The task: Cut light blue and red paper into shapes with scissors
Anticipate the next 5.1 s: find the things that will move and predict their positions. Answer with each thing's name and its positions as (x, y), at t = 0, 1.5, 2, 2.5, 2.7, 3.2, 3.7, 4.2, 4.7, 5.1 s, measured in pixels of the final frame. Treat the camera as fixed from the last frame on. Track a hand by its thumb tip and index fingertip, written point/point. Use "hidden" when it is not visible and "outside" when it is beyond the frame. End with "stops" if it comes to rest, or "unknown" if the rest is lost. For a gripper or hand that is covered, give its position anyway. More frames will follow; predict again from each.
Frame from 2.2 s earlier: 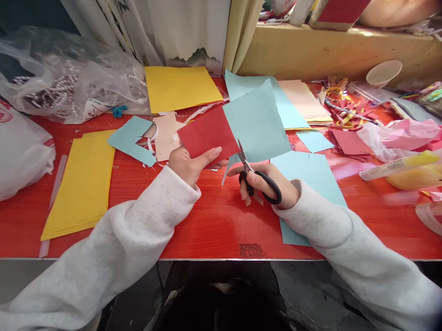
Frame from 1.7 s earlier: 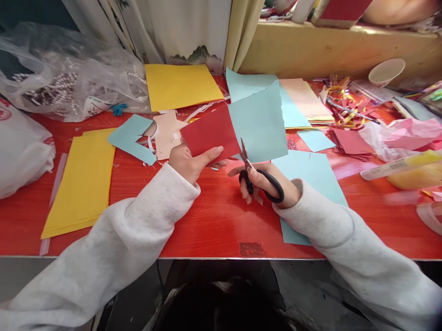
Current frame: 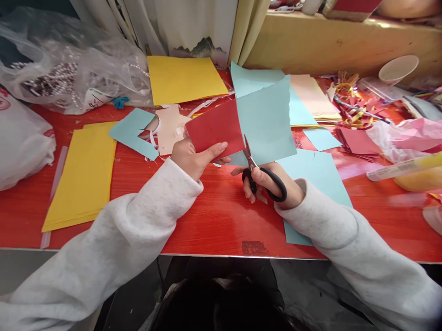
red paper rectangle: (215, 130) (216, 133) (220, 137) (221, 139) (222, 139) (222, 139) (224, 143) (226, 145) (226, 144) (228, 148)
left hand: (235, 142)/(226, 140) (233, 144)/(223, 148) (235, 148)/(226, 152) (237, 150)/(230, 154) (237, 151)/(229, 154) (239, 152)/(230, 154) (241, 155)/(232, 160) (245, 157)/(234, 160) (243, 156)/(235, 160) (245, 161)/(235, 166)
right hand: (248, 168)/(249, 194) (243, 170)/(256, 194) (247, 169)/(246, 188) (246, 168)/(251, 189) (244, 167)/(250, 189) (240, 169)/(248, 186) (246, 167)/(251, 186) (246, 165)/(251, 187) (244, 166)/(245, 182) (248, 164)/(254, 187)

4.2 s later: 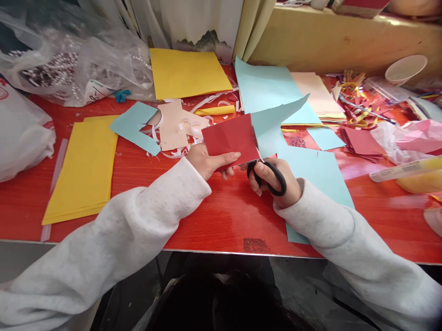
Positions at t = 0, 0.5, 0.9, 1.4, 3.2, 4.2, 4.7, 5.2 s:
black-handled scissors: (262, 165) (261, 165) (265, 165) (267, 165) hidden (250, 190) stops
red paper rectangle: (231, 141) (231, 140) (233, 144) (236, 147) (184, 91) (247, 147) (217, 111) (226, 123)
light blue paper sheet: (271, 126) (271, 124) (275, 126) (276, 126) (226, 155) stops
small light blue paper rectangle: hidden hidden hidden hidden hidden hidden (348, 114) (345, 125)
left hand: (250, 153)/(239, 157) (248, 153)/(239, 157) (250, 158)/(240, 163) (252, 162)/(242, 165) (210, 116)/(202, 116) (244, 155)/(231, 145) (219, 123)/(204, 138) (221, 130)/(209, 139)

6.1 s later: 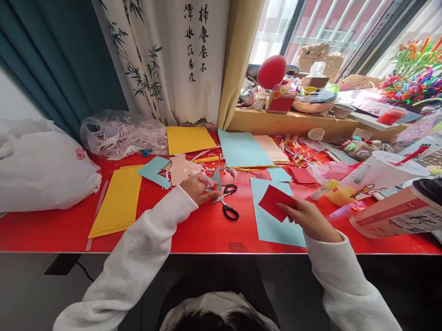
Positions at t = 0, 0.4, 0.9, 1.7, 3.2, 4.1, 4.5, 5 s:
red paper rectangle: (277, 202) (276, 205) (276, 205) (265, 218) (229, 171) (226, 172) stops
light blue paper sheet: (214, 179) (211, 168) (225, 170) (221, 177) (217, 162) (229, 155) stops
left hand: (221, 194)/(218, 182) (207, 176)/(209, 170) (218, 189)/(221, 180) (219, 189)/(217, 169) (222, 169)/(209, 155) (227, 182)/(225, 171) stops
right hand: (277, 203)/(283, 211) (276, 206)/(296, 187) (233, 175)/(233, 170) (267, 228)/(273, 205) (227, 178)/(228, 178) (232, 173)/(233, 177) stops

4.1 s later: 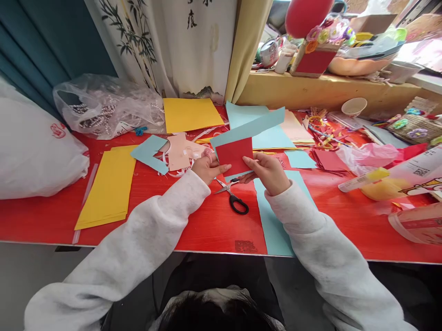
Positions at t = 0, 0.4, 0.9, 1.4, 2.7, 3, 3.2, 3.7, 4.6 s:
red paper rectangle: (235, 156) (235, 157) (235, 158) (234, 158) (235, 163) (235, 169) (239, 184) (240, 150) (198, 131)
light blue paper sheet: (240, 132) (239, 133) (238, 134) (236, 133) (242, 140) (246, 147) (257, 164) (266, 151) (224, 130)
left hand: (236, 169)/(233, 155) (237, 170)/(233, 154) (236, 171)/(233, 154) (234, 164)/(232, 155) (235, 165)/(233, 158) (234, 171)/(235, 163) (237, 184)/(242, 177) (236, 158)/(236, 149) (211, 138)/(203, 140)

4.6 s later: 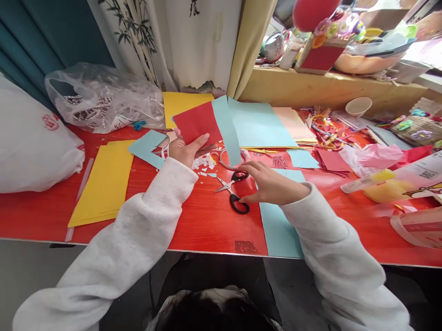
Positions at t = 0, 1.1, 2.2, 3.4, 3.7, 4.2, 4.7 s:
black-handled scissors: (233, 190) (235, 173) (243, 168) stops
red paper rectangle: (198, 126) (193, 122) (207, 134) (206, 132) (207, 134) (211, 138) (211, 140)
light blue paper sheet: (226, 125) (226, 116) (237, 126) stops
left hand: (212, 133)/(204, 135) (210, 131)/(203, 129) (223, 143)/(216, 140) (222, 142)/(213, 144) (222, 142)/(215, 143) (227, 145)/(221, 148) (227, 145)/(221, 150)
right hand: (244, 200)/(236, 173) (240, 186)/(222, 171) (244, 173)/(226, 165) (235, 171)/(232, 170) (236, 170)/(231, 170) (240, 169)/(233, 168) (236, 169)/(234, 170)

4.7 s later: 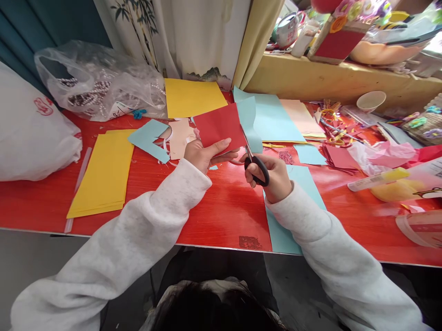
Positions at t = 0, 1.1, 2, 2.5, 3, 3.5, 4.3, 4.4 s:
black-handled scissors: (253, 161) (255, 160) (256, 159) (258, 159) (260, 158) (276, 146) (293, 144) (286, 146)
red paper rectangle: (220, 130) (225, 136) (229, 140) (231, 142) (232, 144) (237, 152) (253, 159) (248, 162)
light blue paper sheet: (248, 118) (253, 120) (254, 121) (256, 122) (257, 124) hidden hidden hidden
narrow light blue paper strip: hidden hidden hidden hidden hidden (272, 121) (209, 143) (209, 143)
left hand: (237, 136)/(230, 142) (243, 144)/(234, 151) (244, 148)/(241, 149) (245, 150)/(240, 152) (248, 152)/(243, 153) (250, 162)/(245, 158) (251, 164)/(247, 156) (250, 164)/(248, 156)
right hand: (246, 163)/(242, 164) (249, 160)/(244, 164) (249, 160)/(247, 168) (250, 158)/(251, 171) (250, 156)/(253, 170) (272, 143)/(262, 148) (264, 147)/(277, 141) (262, 147)/(274, 141)

